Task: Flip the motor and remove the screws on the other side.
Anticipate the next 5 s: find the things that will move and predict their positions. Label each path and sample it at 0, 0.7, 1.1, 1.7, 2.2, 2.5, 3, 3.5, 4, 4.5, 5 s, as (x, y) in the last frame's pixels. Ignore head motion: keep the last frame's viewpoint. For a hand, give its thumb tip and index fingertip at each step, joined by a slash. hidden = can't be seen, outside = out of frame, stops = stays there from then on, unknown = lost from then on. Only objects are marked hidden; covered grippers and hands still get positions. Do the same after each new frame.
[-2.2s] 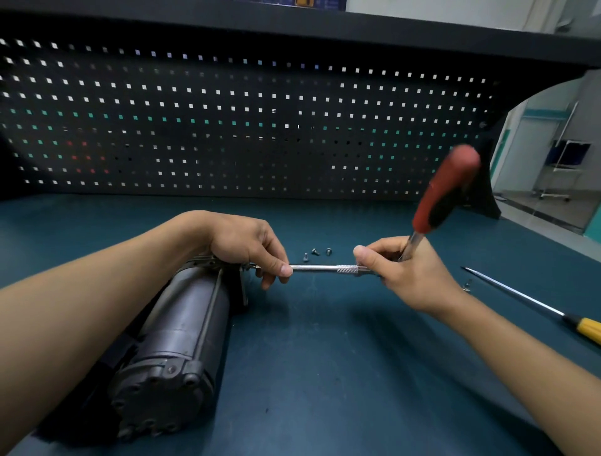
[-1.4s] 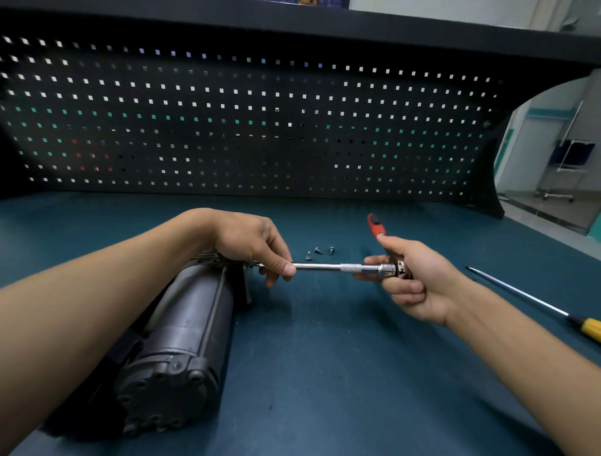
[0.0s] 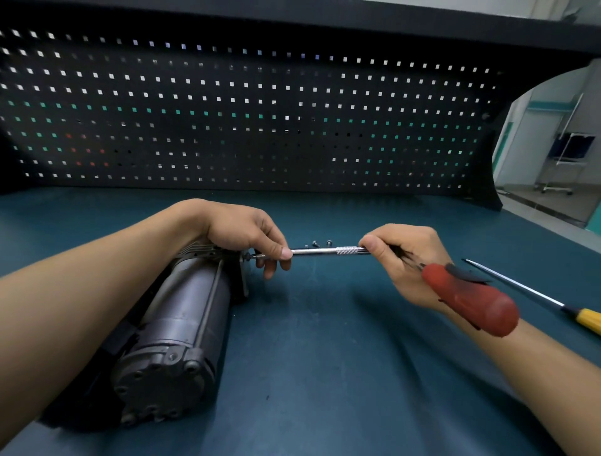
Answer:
red-handled ratchet wrench with extension: (415, 263) (409, 219) (385, 232) (384, 266) (393, 227) (407, 224) (401, 256) (403, 268) (400, 221) (383, 262) (391, 221)
right hand: (366, 233)/(361, 243) (373, 212)/(362, 249) (365, 236)/(361, 261) (363, 249)/(366, 265) (353, 244)/(370, 254) (356, 238)/(366, 255) (351, 251)/(357, 255) (346, 263)/(351, 261) (353, 232)/(355, 257) (363, 237)/(364, 258) (350, 245)/(366, 255)

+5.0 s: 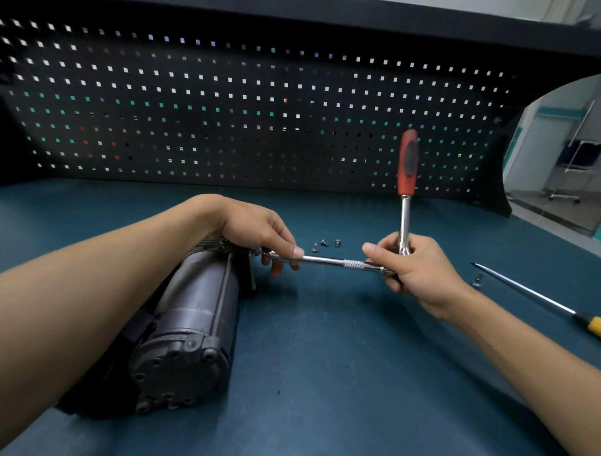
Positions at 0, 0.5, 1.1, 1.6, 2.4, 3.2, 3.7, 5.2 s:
red-handled ratchet wrench with extension: (405, 222) (419, 233) (420, 270) (423, 220) (397, 262) (419, 263) (422, 253) (419, 266)
chrome bit socket: (270, 254) (268, 252) (270, 250) (269, 251) (267, 253) (270, 251) (270, 252) (284, 250)
left hand: (304, 257)/(296, 271) (303, 255)/(291, 269) (301, 248)/(298, 264) (300, 254)/(294, 265) (301, 262)/(291, 268) (303, 252)/(294, 267) (301, 257)/(291, 267) (294, 270)/(287, 268)
right hand: (363, 245)/(377, 255) (361, 248)/(373, 255) (363, 254)/(367, 248) (371, 226)/(367, 233) (377, 229)/(373, 256) (361, 259)/(364, 254) (362, 246)/(365, 255) (365, 249)/(366, 249)

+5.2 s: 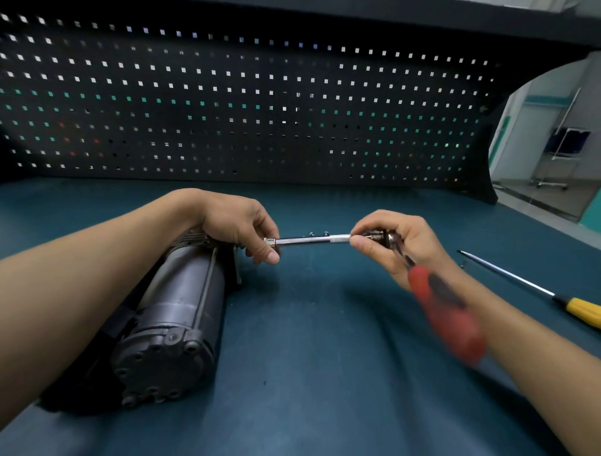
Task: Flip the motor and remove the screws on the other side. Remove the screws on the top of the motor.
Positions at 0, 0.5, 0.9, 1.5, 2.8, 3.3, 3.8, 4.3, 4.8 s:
red-handled ratchet wrench with extension: (402, 254) (410, 243) (427, 241) (450, 243) (447, 244) (446, 244) (444, 243) stops
black and silver compressor motor: (166, 316) (166, 316) (166, 316) (166, 316) (166, 316) (166, 316) (166, 316) (152, 309) (176, 283)
square metal cover plate: (237, 267) (238, 251) (240, 244) (270, 246) (275, 224) (263, 238) stops
small metal screw: hidden (243, 248) (246, 249) (283, 234) (310, 250) stops
chrome bit socket: (269, 243) (274, 267) (295, 230) (324, 212) (316, 227) (314, 235) (312, 243) (314, 257) (314, 262)
left hand: (279, 262)/(273, 260) (236, 272)/(260, 242) (241, 271)/(257, 247) (277, 254)/(275, 240) (277, 235)/(278, 209) (253, 249)/(253, 228) (259, 231)/(244, 226) (242, 251)/(240, 230) (183, 214)/(150, 224)
right hand: (349, 239)/(350, 239) (368, 234)/(363, 245) (387, 231)/(381, 238) (418, 229)/(411, 233) (415, 227)/(408, 232) (411, 226)/(405, 233) (407, 224)/(403, 231) (404, 225)/(400, 234) (400, 225)/(396, 234)

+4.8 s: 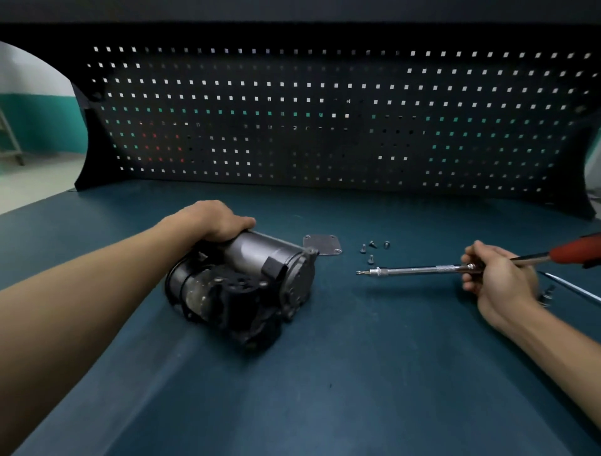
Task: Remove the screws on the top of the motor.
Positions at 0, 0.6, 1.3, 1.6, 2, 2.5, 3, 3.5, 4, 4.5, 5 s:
red-handled ratchet wrench with extension: (526, 260) (515, 255) (447, 255) (433, 255) (423, 256) (422, 251) (415, 263) (403, 243) (393, 254) (398, 254) (410, 264)
black and silver compressor motor: (244, 280) (248, 272) (267, 260) (266, 260) (267, 259) (266, 259) (256, 261) stops
chrome bit socket: (374, 272) (373, 278) (308, 321) (293, 310) (285, 302) (284, 302) (282, 305) stops
left hand: (255, 218)/(225, 225) (223, 217)/(197, 230) (223, 210)/(208, 220) (220, 211)/(210, 218) (221, 211)/(211, 218) (221, 210)/(210, 218) (310, 241)/(289, 227) (361, 303)/(352, 287) (350, 301)/(345, 303) (380, 309)/(362, 310) (379, 299)/(365, 300)
right hand: (473, 240)/(468, 250) (466, 243)/(461, 253) (406, 253)/(414, 278) (393, 255)/(401, 277) (383, 261)/(390, 278) (381, 263)/(393, 281) (378, 251)/(389, 294) (375, 247)/(390, 285) (367, 268)/(385, 289) (367, 263)/(399, 285) (370, 275)/(399, 291)

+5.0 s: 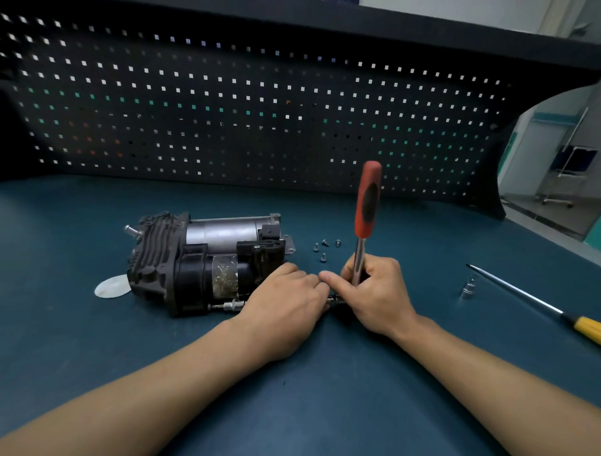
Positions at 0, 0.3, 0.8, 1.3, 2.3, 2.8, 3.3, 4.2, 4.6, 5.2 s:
red-handled ratchet wrench with extension: (359, 260) (367, 283) (370, 286) (342, 246) (365, 275) (366, 302) (347, 248) (361, 262) (366, 255) (492, 218)
left hand: (331, 295)/(318, 296) (333, 296)/(318, 301) (326, 297)/(312, 301) (319, 305)/(311, 310) (325, 295)/(324, 293) (325, 296)/(321, 296) (323, 295)/(318, 300) (324, 299)/(320, 301) (332, 302)/(317, 306) (403, 285)/(378, 283)
right hand: (322, 272)/(349, 286) (331, 276)/(355, 289) (337, 272)/(357, 292) (326, 254)/(334, 274) (340, 281)/(353, 290) (351, 304)/(344, 293) (332, 258)/(339, 285) (339, 274)/(353, 285) (348, 262)/(350, 288) (470, 214)/(473, 234)

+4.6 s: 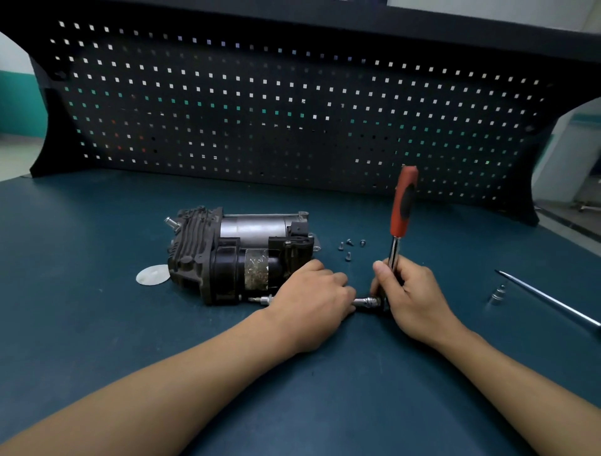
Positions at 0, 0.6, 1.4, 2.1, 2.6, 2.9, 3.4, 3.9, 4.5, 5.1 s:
red-handled ratchet wrench with extension: (393, 255) (528, 223) (567, 238) (483, 176) (511, 169) (535, 173) (531, 178) outside (583, 153) (500, 91)
chrome bit socket: (264, 301) hidden hidden hidden hidden hidden hidden (405, 257) stops
chrome bit socket: (497, 294) (497, 294) (497, 294) (497, 294) (497, 294) (497, 294) (497, 294) (497, 294) (437, 229) (367, 185)
left hand: (358, 300)/(343, 303) (432, 286)/(406, 284) (465, 287)/(431, 286) (428, 249)/(406, 273) (379, 267)/(377, 273) (390, 246)/(399, 239) (400, 263)/(407, 263) (516, 310)/(489, 278) (443, 228)/(444, 230) (367, 181)/(377, 185)
right hand: (376, 262)/(377, 287) (504, 218)/(507, 238) (542, 236)/(546, 251) (494, 153)/(473, 167) (515, 148)/(505, 164) (537, 156)/(530, 170) (532, 162)/(526, 175) outside (579, 133)/(575, 144) (498, 70)/(491, 80)

